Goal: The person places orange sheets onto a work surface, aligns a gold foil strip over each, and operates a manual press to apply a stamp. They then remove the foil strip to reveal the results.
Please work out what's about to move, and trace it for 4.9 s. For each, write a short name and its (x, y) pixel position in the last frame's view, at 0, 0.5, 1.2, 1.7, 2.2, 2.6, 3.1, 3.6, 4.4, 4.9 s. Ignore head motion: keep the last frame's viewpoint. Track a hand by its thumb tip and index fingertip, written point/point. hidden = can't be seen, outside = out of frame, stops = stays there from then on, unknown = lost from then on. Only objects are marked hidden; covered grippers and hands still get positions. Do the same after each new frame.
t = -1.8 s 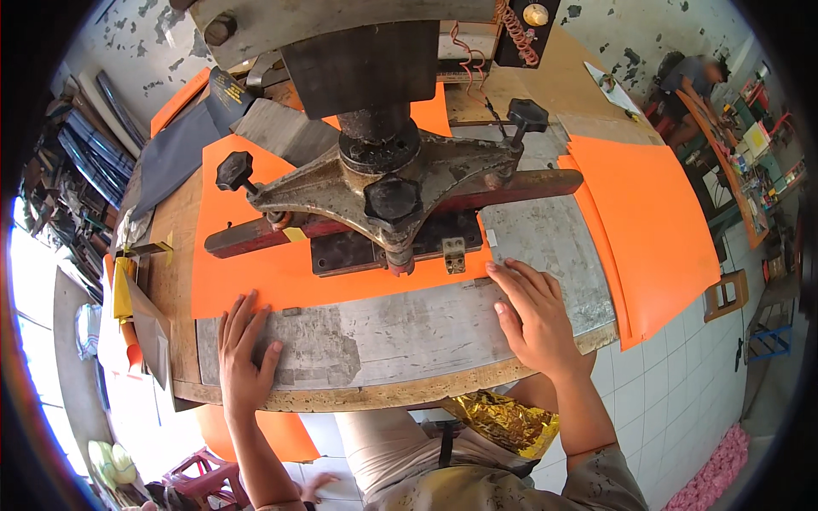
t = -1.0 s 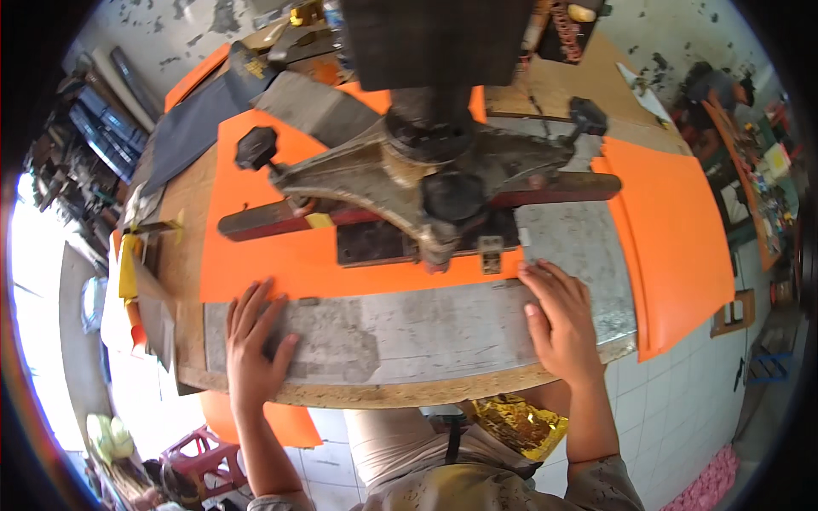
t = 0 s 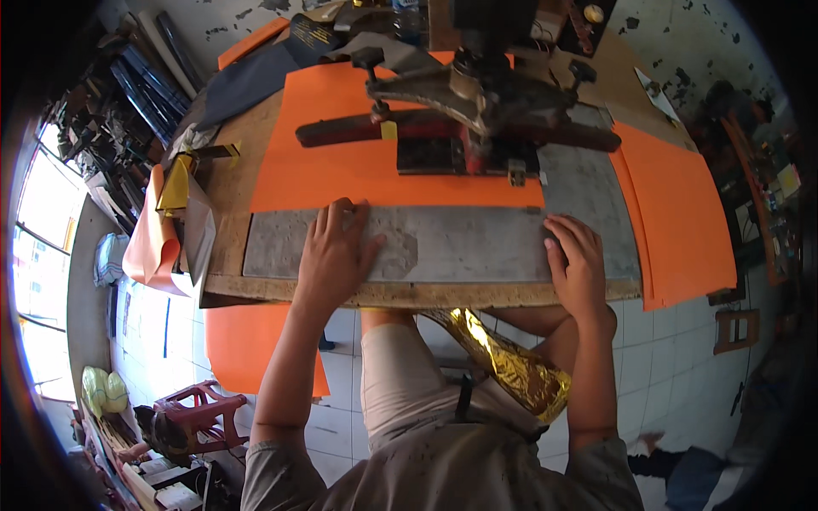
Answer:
gold foil strip: (511, 367) (476, 342) (414, 361) (414, 281) (431, 268) (454, 211) (461, 194) (544, 177) (541, 181) (382, 173)
left hand: (376, 241)/(364, 206) (317, 314)/(316, 313) (297, 350)/(307, 347) (290, 305)/(272, 283) (266, 214)/(263, 182) (313, 198)/(311, 167) (282, 182)/(291, 147) (298, 179)/(304, 146) (299, 178)/(306, 162) (258, 195)/(261, 158)
right hand: (552, 247)/(551, 229) (494, 333)/(501, 345) (627, 426)/(641, 412) (696, 400)/(695, 391) (698, 332)/(702, 339) (714, 239)/(718, 242) (698, 187)/(706, 187) (696, 179)/(703, 188) (697, 181)/(704, 191) (700, 180)/(707, 172)

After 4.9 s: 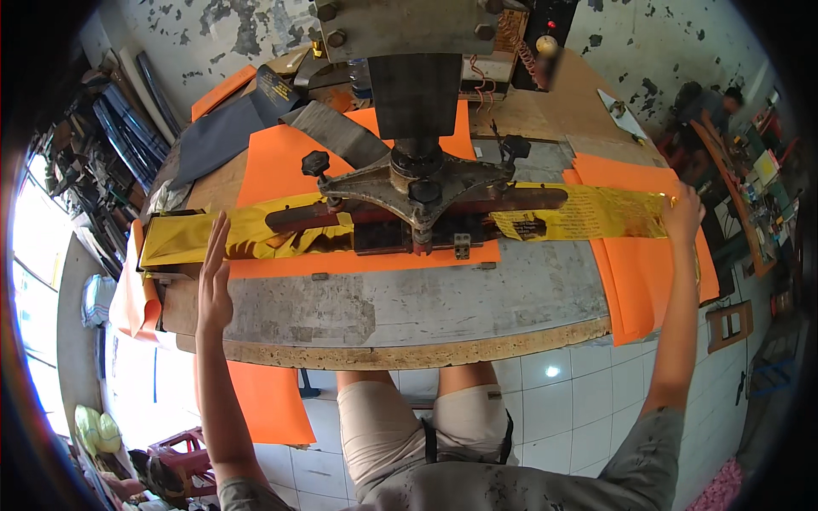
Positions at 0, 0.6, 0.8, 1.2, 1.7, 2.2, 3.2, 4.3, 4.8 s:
gold foil strip: (339, 236) (326, 228) (326, 228) (326, 228) (326, 228) (357, 249) (377, 351) (366, 353) (368, 356)
left hand: (223, 268)/(223, 231) (319, 367)/(290, 346) (319, 365)/(292, 345) (321, 362)/(294, 341) (322, 364)/(296, 343) (362, 389)/(340, 361) (505, 436)/(523, 416) (478, 421)/(491, 401) (442, 471)/(448, 455)
right hand: (667, 196)/(673, 186) (555, 284)/(564, 269) (552, 283)/(560, 265) (536, 260)/(538, 240) (532, 253)/(534, 233) (563, 260)/(562, 244) (550, 426)/(579, 369) (584, 380)/(592, 380) (589, 389)/(597, 389)

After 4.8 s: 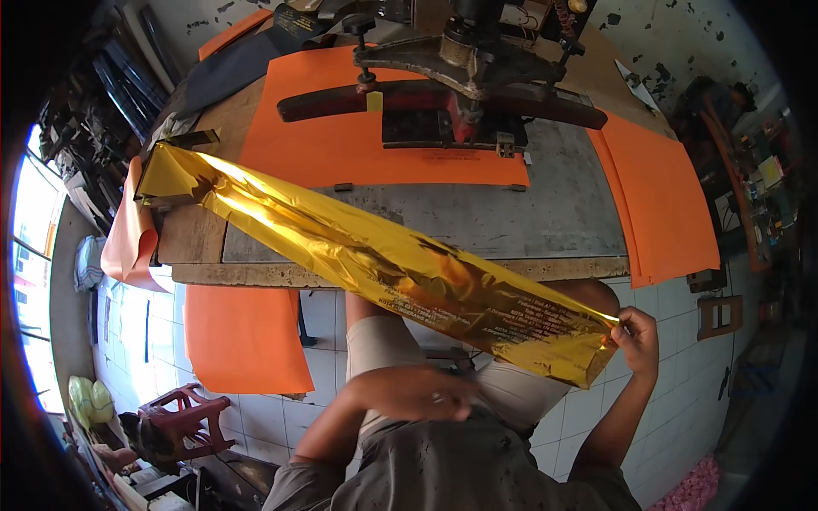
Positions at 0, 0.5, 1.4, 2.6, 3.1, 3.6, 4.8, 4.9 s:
gold foil strip: (396, 268) (423, 285) (422, 235) (417, 265) (406, 269) (366, 313) (402, 298) (402, 300)
left hand: (470, 407)/(471, 392) (384, 244)/(372, 232) (317, 206)/(301, 215) (324, 212)/(307, 216) (304, 230)/(288, 230) (269, 287)/(245, 282) (288, 333)/(282, 322) (351, 334)/(339, 321)
right hand: (612, 327)/(617, 331) (616, 338)/(623, 334) (615, 136)/(618, 142) (578, 8)/(583, 6) (594, 252)/(598, 229) (585, 328)/(591, 323) (601, 247)/(604, 256) (601, 249)/(603, 256)

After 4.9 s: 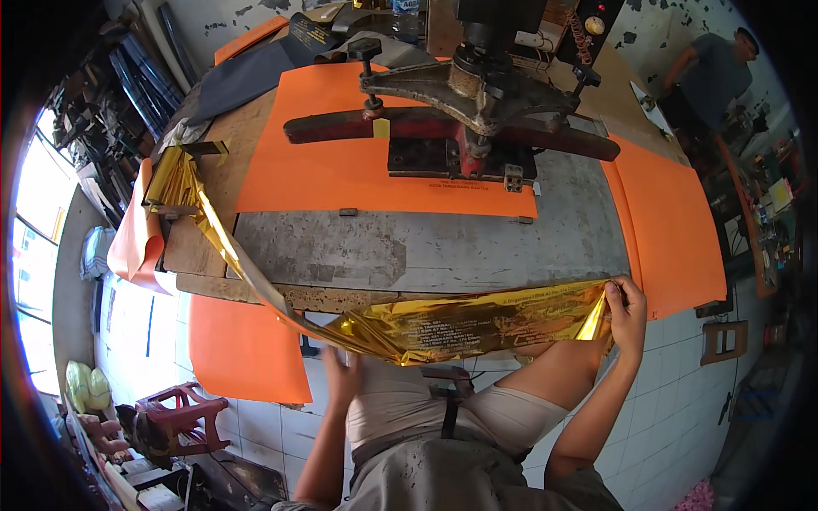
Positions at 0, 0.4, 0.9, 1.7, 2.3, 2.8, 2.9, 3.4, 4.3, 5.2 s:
gold foil strip: (403, 330) (393, 355) (383, 339) (389, 343) (393, 342) (389, 343) stops
left hand: (353, 351)/(342, 337) (368, 336)/(368, 320) (363, 342)/(361, 331) (358, 337)/(355, 323) (359, 337)/(359, 326) stops

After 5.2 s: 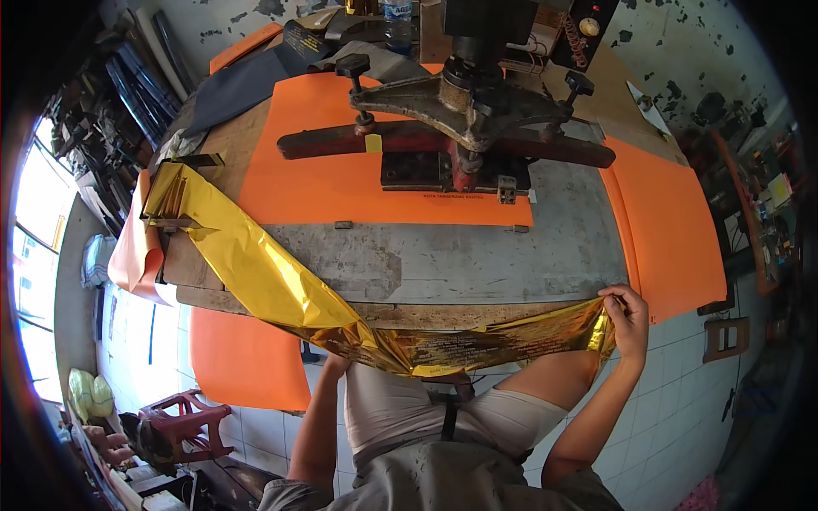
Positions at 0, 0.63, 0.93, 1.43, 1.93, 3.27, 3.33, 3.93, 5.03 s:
gold foil strip: (383, 350) (384, 349) (387, 349) (390, 346) (393, 346) (449, 337) (449, 337) (454, 360) (414, 387)
left hand: (361, 343)/(361, 333) (359, 340)/(362, 332) (362, 342)/(363, 332) (360, 336)/(362, 330) (401, 359)/(399, 342) (399, 283)/(403, 252) (394, 280)/(396, 252) (311, 297)/(302, 291) (220, 341)/(210, 332)
right hand: (607, 297)/(603, 298) (607, 298)/(603, 297) (607, 299)/(602, 298) (603, 302)/(602, 298) (604, 296)/(603, 296) (661, 406)/(665, 392) (662, 407)/(667, 391) (666, 376)/(668, 368) (610, 383)/(611, 371)

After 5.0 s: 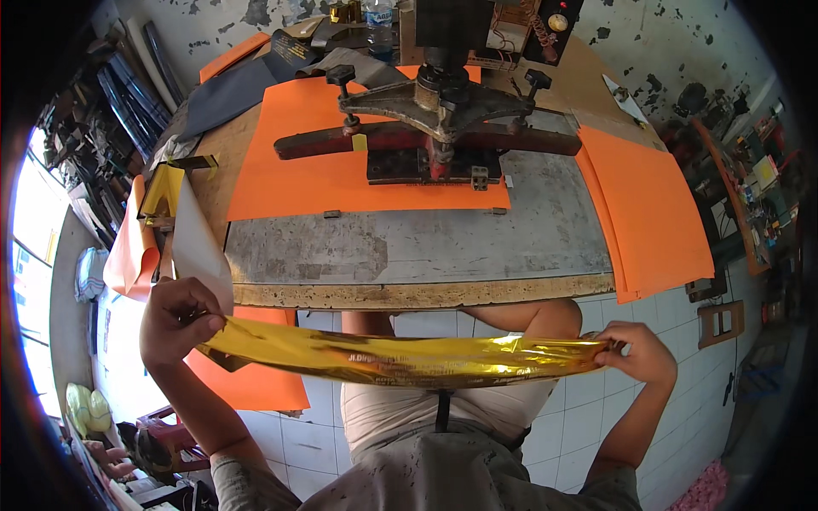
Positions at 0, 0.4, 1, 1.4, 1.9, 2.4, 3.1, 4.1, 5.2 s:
gold foil strip: (403, 360) (393, 372) (418, 261) (414, 244) (415, 240) (421, 238) (415, 240) (415, 232) (405, 227)
left hand: (218, 323)/(209, 316) (201, 330)/(190, 326) (308, 235)/(296, 240) (325, 223)/(310, 224) (374, 246)/(366, 214) (433, 307)/(422, 265) (447, 313)/(429, 267) (444, 301)/(426, 255) (417, 324)/(404, 297)
right hand: (599, 359)/(599, 347) (597, 352)/(602, 346) (619, 207)/(621, 213) (595, 178)/(597, 182) (589, 171)/(588, 169) (595, 171)/(592, 167) (602, 158)/(604, 156) (584, 159)/(587, 157) (521, 255)/(522, 240)

